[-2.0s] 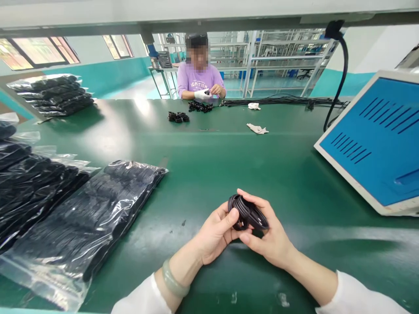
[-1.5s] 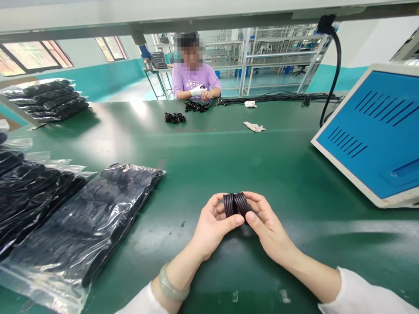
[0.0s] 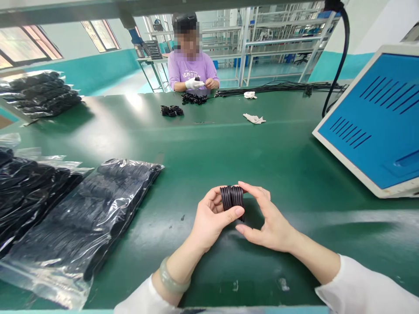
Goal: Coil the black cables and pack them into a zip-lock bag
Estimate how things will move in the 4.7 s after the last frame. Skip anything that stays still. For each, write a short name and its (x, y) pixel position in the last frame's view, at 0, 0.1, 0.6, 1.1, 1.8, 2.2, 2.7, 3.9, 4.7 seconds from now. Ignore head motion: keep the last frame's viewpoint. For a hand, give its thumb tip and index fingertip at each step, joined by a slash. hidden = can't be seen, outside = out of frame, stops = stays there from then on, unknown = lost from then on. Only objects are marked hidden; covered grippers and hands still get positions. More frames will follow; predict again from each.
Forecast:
bunch of coiled black cables: (232, 201) (232, 200) (233, 200) (233, 200) (231, 200) (232, 200) (234, 201) (237, 206) (240, 207)
left hand: (243, 209)/(232, 191) (243, 208)/(234, 192) (242, 209)/(237, 196) (242, 206)/(237, 197) (242, 210)/(235, 194) (242, 208)/(236, 195) (246, 211)/(236, 196) (250, 219)/(237, 203) (245, 207)/(244, 197)
right hand: (239, 224)/(240, 185) (240, 221)/(238, 184) (237, 224)/(239, 190) (236, 227)/(238, 188) (237, 222)/(237, 188) (237, 219)/(238, 187) (237, 217)/(236, 190) (235, 219)/(233, 195) (235, 216)/(235, 194)

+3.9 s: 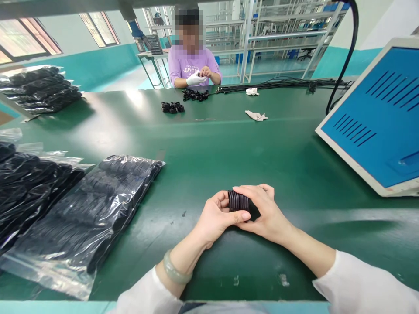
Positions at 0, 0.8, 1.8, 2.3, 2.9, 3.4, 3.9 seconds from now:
left hand: (251, 216)/(238, 200) (247, 204)/(245, 194) (241, 197)/(250, 194) (238, 196)/(250, 193) (249, 210)/(246, 195) (249, 215)/(246, 199) (248, 210)/(244, 195)
right hand: (236, 215)/(235, 192) (236, 213)/(236, 191) (238, 213)/(241, 190) (238, 211)/(242, 190) (235, 214)/(238, 190) (232, 221)/(238, 191) (231, 228)/(237, 187)

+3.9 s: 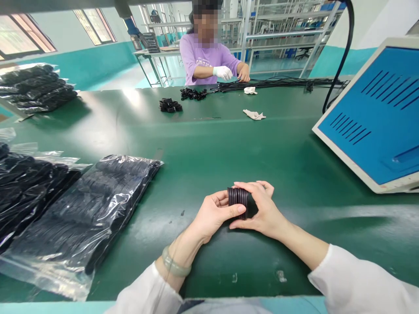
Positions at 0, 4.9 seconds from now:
bunch of coiled black cables: (238, 201) (248, 190)
right hand: (229, 226)/(235, 186) (236, 200)/(244, 176)

